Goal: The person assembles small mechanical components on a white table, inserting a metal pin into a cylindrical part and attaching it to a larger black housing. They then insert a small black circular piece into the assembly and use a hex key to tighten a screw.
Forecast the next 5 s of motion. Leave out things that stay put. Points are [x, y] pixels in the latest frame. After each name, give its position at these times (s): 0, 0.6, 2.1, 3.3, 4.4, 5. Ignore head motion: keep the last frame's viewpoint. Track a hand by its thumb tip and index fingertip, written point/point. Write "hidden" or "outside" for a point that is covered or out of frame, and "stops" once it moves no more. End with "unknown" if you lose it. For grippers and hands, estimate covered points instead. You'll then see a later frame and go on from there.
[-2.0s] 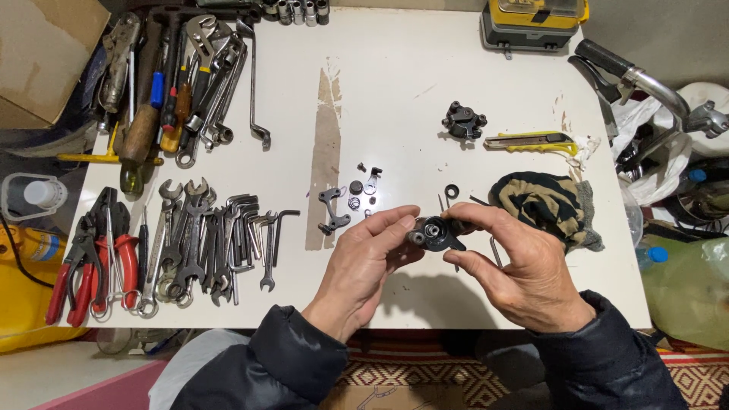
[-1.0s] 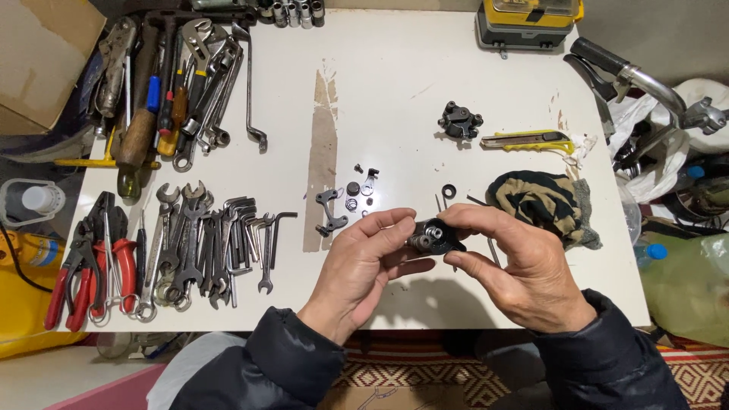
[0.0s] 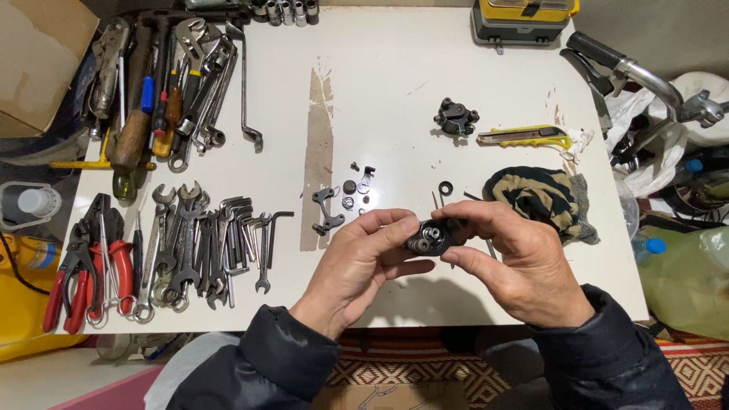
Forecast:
black brake caliper housing: [429, 238] [422, 249] [430, 238] [431, 238] [429, 232] [415, 232]
left hand: [415, 223]/[414, 220] [420, 233]/[418, 221] [413, 220]/[419, 224] [408, 221]/[417, 216] [444, 253]/[417, 198] [428, 252]/[414, 207]
right hand: [449, 252]/[444, 214] [438, 260]/[434, 224] [443, 255]/[444, 223] [448, 254]/[444, 216] [429, 273]/[439, 203] [418, 273]/[432, 200]

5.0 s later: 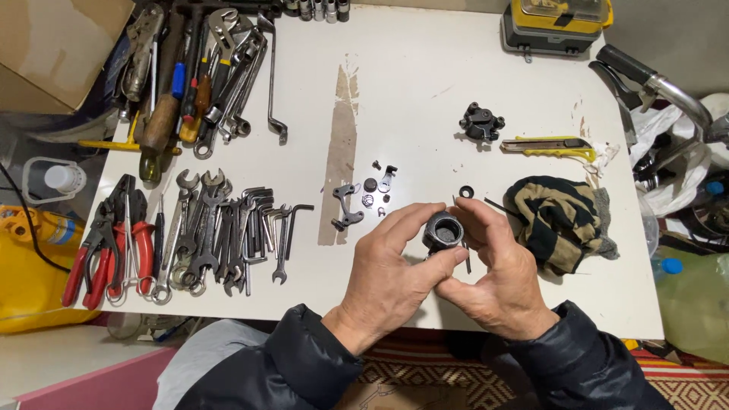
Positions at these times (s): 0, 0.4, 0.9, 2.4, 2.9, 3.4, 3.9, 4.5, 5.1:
black brake caliper housing: [443, 232] [432, 226] [422, 218] [284, 162] [289, 164] [304, 162] [333, 164] [352, 167] [358, 168]
small round black screw cap: [370, 184] [370, 184] [370, 184] [372, 183] [371, 183] [369, 184] [403, 182] [416, 184] [418, 183]
left hand: [458, 253]/[445, 208] [449, 243]/[441, 206] [440, 234]/[435, 202] [305, 172]/[291, 141] [308, 175]/[290, 141] [324, 172]/[303, 136] [353, 176]/[336, 142] [372, 180]/[356, 146] [377, 179]/[361, 146]
right hand: [441, 274]/[461, 203] [439, 267]/[443, 207] [429, 257]/[433, 200] [363, 185]/[367, 182] [364, 182]/[360, 175] [378, 188]/[363, 179] [417, 185]/[398, 175] [432, 189]/[414, 177] [432, 188]/[426, 183]

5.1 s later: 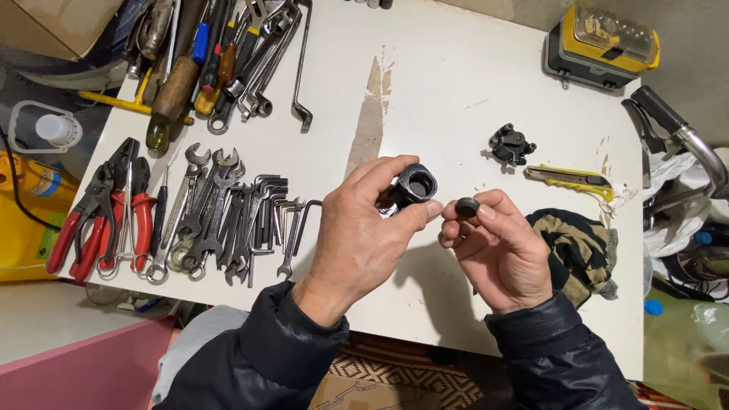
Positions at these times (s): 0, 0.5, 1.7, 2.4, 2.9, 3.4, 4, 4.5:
black brake caliper housing: [413, 186] [418, 190] [433, 211] stops
small round black screw cap: [467, 207] [467, 209] [447, 209] [441, 215] stops
left hand: [435, 203]/[418, 162] [438, 209]/[422, 166] [431, 229]/[435, 182] [429, 236]/[435, 190] stops
right hand: [480, 215]/[475, 209] [480, 219]/[471, 194] [449, 221]/[452, 197] [444, 232]/[448, 208] [441, 225]/[443, 201] stops

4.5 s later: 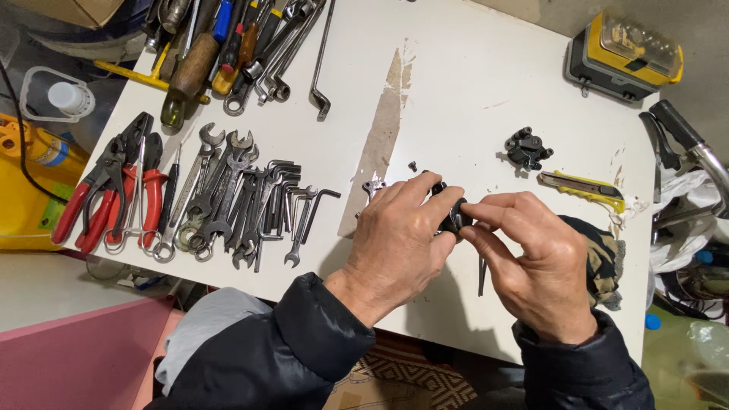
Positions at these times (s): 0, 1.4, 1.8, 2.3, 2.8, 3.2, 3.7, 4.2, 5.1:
black brake caliper housing: [451, 216] [457, 219] [458, 220] [465, 218] stops
small round black screw cap: [461, 216] [468, 219] [469, 222] [477, 218] [478, 221] stops
left hand: [443, 235]/[456, 193] [454, 239]/[463, 194] [455, 239]/[466, 197] [464, 236]/[470, 191] [460, 235]/[472, 193] [466, 241]/[476, 201] [460, 240]/[474, 200] [459, 238]/[474, 198] [462, 244]/[475, 198]
right hand: [463, 224]/[463, 205] [469, 227]/[476, 220] [472, 230]/[477, 215] [474, 229]/[487, 218] [479, 229]/[489, 225] [482, 235]/[488, 223] [480, 236]/[487, 224] [480, 231]/[483, 218] [483, 233]/[485, 218]

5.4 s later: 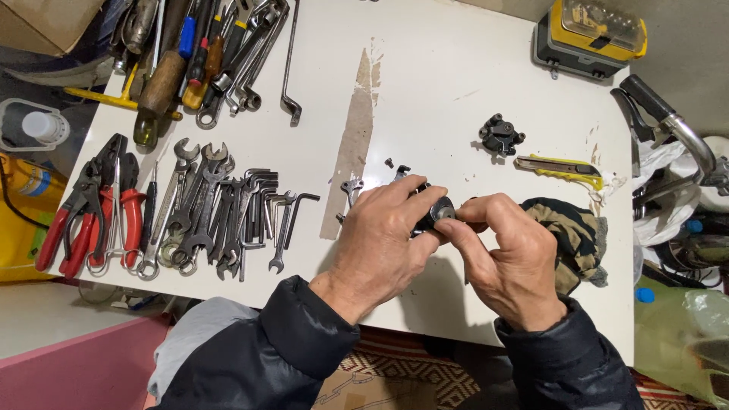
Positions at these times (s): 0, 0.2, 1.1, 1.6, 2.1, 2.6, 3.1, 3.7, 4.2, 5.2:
black brake caliper housing: [436, 213] [437, 211] [444, 216] [440, 212] [443, 215] [444, 219] [443, 217] [448, 223] stops
small round black screw cap: [445, 213] [447, 211] [455, 216] [450, 215] [453, 216] [455, 222] [454, 220] [458, 223] stops
L-shaped hex key: hidden [512, 283] [507, 269] [516, 266] [523, 192] [496, 201] [498, 214] [506, 209] [508, 224] [500, 227]
left hand: [427, 236]/[440, 189] [451, 232]/[444, 183] [457, 243]/[454, 192] [453, 238]/[451, 186] [457, 239]/[454, 195] [456, 244]/[457, 198] [448, 241]/[453, 193] [457, 249]/[457, 195] [459, 249]/[459, 195] [463, 253]/[459, 204]
right hand: [445, 219]/[461, 220] [499, 207]/[499, 196] [503, 288]/[515, 274] [512, 263]/[508, 254] [513, 207]/[517, 189] [485, 215]/[481, 195] [480, 222]/[479, 209] [479, 218]/[480, 198] [473, 220]/[480, 218] [507, 255]/[505, 229]

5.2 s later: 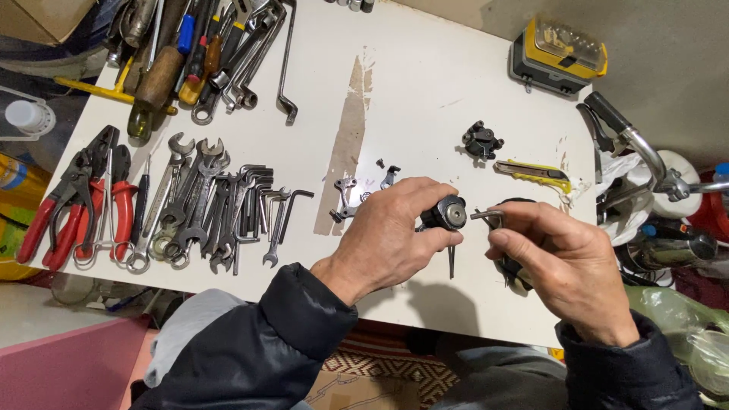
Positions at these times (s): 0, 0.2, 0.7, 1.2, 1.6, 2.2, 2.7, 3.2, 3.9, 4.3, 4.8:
black brake caliper housing: [447, 213] [448, 216] [450, 225] [447, 218] [453, 229] [458, 234] [453, 221] [461, 247] [450, 218] [458, 228] [466, 235]
small round black screw cap: [456, 214] [457, 218] [460, 225] [456, 218] [462, 229] [467, 234] [462, 222] [471, 249] [459, 218] [470, 228] [478, 235]
L-shaped hex key: [490, 215] [486, 217] [490, 231] [494, 225] [485, 228] [491, 238] [491, 231] [490, 242] [481, 223] [499, 224] [509, 240]
left hand: [459, 237]/[455, 193] [458, 240]/[458, 196] [457, 248]/[461, 210] [457, 241]/[458, 201] [460, 255]/[466, 226] [465, 257]/[462, 233] [461, 246]/[464, 211] [467, 277]/[478, 246] [445, 230]/[448, 206] [468, 254]/[473, 218] [476, 266]/[487, 228]
right hand: [496, 239]/[494, 217] [487, 237]/[490, 215] [488, 249]/[490, 227] [492, 248]/[495, 217] [495, 241]/[491, 221] [493, 255]/[493, 232] [506, 237]/[502, 206] [497, 246]/[484, 229] [479, 231]/[475, 254] [499, 234]/[495, 226] [514, 247]/[507, 230]

